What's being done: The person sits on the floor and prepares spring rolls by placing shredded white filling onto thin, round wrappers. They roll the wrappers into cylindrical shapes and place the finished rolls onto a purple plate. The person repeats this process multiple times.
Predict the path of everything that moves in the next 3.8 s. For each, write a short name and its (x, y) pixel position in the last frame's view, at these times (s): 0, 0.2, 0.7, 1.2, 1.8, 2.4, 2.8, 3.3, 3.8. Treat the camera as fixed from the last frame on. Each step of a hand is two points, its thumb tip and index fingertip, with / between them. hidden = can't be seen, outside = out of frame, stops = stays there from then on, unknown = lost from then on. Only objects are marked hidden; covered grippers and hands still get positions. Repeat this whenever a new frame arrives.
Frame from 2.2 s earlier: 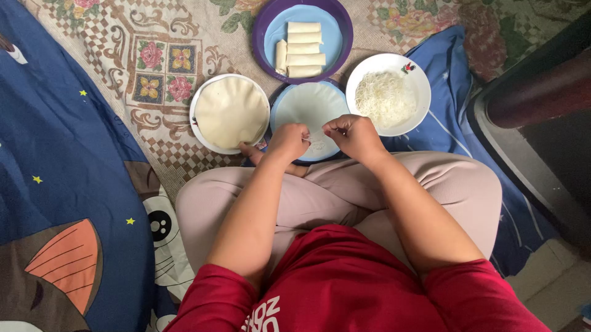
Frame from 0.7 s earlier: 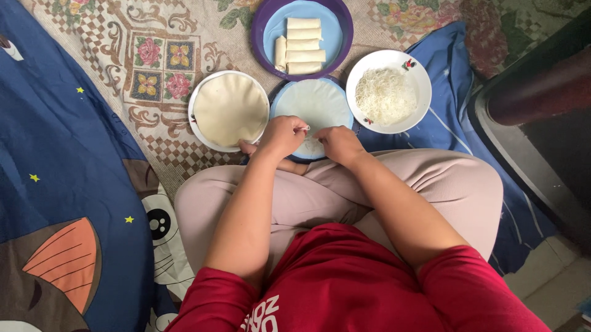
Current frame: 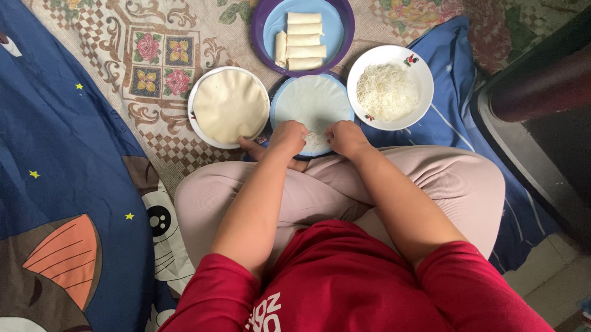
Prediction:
left hand: (303, 139)/(306, 133) (302, 140)/(307, 136) (315, 144)/(313, 150) (312, 139)/(315, 137) (297, 133)/(301, 134) (315, 121)/(317, 125) (315, 122)/(315, 127) (309, 133)/(307, 141) (295, 145)/(296, 150)
right hand: (328, 139)/(327, 135) (332, 134)/(329, 129) (334, 131)/(330, 128) (333, 131)/(330, 128) (333, 129)/(330, 124) (339, 126)/(336, 122) (338, 127)/(336, 127) (339, 126)/(338, 128) (342, 129)/(340, 130)

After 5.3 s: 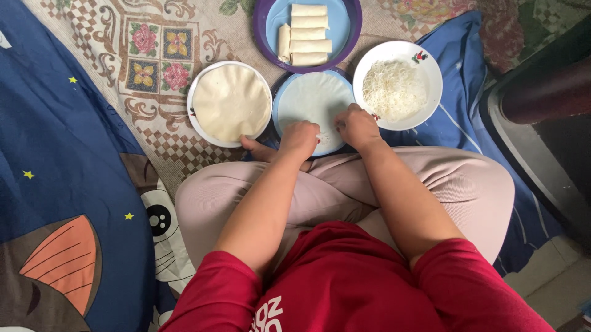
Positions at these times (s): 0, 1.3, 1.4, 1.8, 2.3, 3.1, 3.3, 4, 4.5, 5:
right hand: (340, 126)/(337, 125) (344, 134)/(342, 131) (344, 134)/(342, 133) (346, 135)/(343, 136) (343, 135)/(339, 137) (320, 144)/(318, 129) (323, 142)/(321, 137) (323, 138)/(320, 141) (319, 145)/(316, 132) (321, 139)/(318, 134)

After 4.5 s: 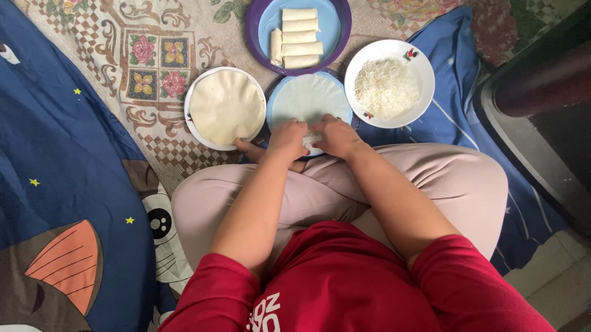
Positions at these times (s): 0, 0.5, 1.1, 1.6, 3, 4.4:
pinch of shredded white filling: hidden hidden hidden hidden (394, 92) (417, 45)
left hand: (307, 150)/(304, 134) (301, 139)/(302, 135) (304, 136)/(305, 133) (303, 135)/(305, 131) (318, 125)/(306, 133) (350, 131)/(351, 128)
right hand: (315, 145)/(311, 132) (317, 139)/(314, 135) (316, 138)/(313, 137) (319, 133)/(318, 133) (396, 91)/(396, 88) (437, 24)/(437, 28)

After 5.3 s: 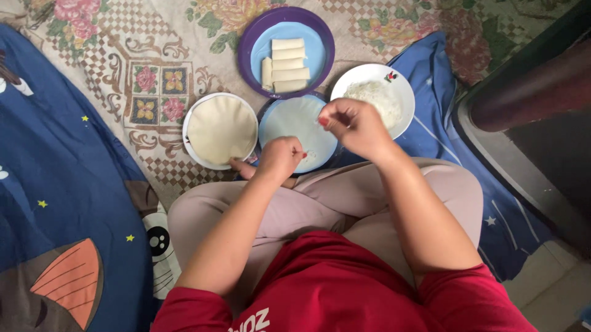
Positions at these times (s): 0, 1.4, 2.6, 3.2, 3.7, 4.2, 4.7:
pinch of shredded white filling: (320, 124) (302, 157) (308, 155) hidden hidden hidden hidden
pinch of shredded white filling: hidden hidden hidden (387, 96) (405, 67) (364, 100) (297, 152)
left hand: (302, 154)/(300, 153) (286, 158)/(289, 153) (299, 148)/(304, 147) (304, 149)/(306, 148) (305, 147)/(308, 146) (305, 140)/(307, 135) (296, 162)/(299, 142)
right hand: (322, 120)/(321, 121) (319, 155)/(320, 154) (345, 121)/(340, 110) (389, 96)/(391, 94) (408, 63)/(412, 62) (369, 102)/(370, 96) (302, 159)/(302, 154)

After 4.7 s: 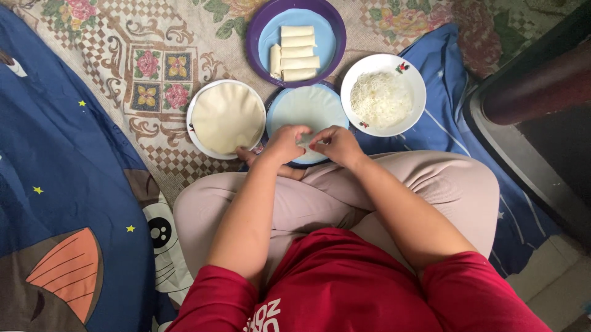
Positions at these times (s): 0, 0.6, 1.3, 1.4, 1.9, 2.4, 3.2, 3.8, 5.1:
pinch of shredded white filling: hidden hidden hidden hidden hidden hidden (390, 81) (327, 110) (311, 145)
left hand: (305, 151)/(308, 131) (297, 149)/(299, 145) (298, 152)/(300, 150) (299, 146)/(302, 144) (299, 146)/(302, 140) (297, 138)/(303, 138) (314, 140)/(310, 143) (328, 128)/(322, 109) (301, 145)/(305, 146)
right hand: (312, 148)/(311, 142) (320, 147)/(318, 146) (326, 144)/(323, 148) (328, 143)/(324, 143) (318, 148)/(314, 145) (367, 105)/(362, 99) (393, 84)/(391, 80) (338, 110)/(331, 104) (321, 145)/(319, 146)

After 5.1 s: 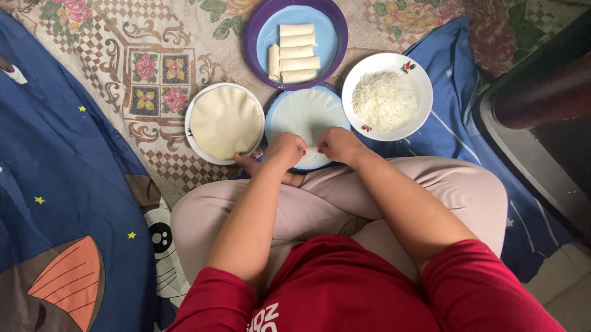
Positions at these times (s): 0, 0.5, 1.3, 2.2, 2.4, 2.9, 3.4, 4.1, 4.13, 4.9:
right hand: (321, 149)/(320, 150) (320, 141)/(317, 141) (324, 158)/(318, 143) (320, 149)/(317, 149) (316, 153)/(316, 154) (322, 145)/(317, 146) (330, 151)/(316, 147) (326, 132)/(321, 125) (335, 125)/(332, 117) (411, 83)/(410, 79)

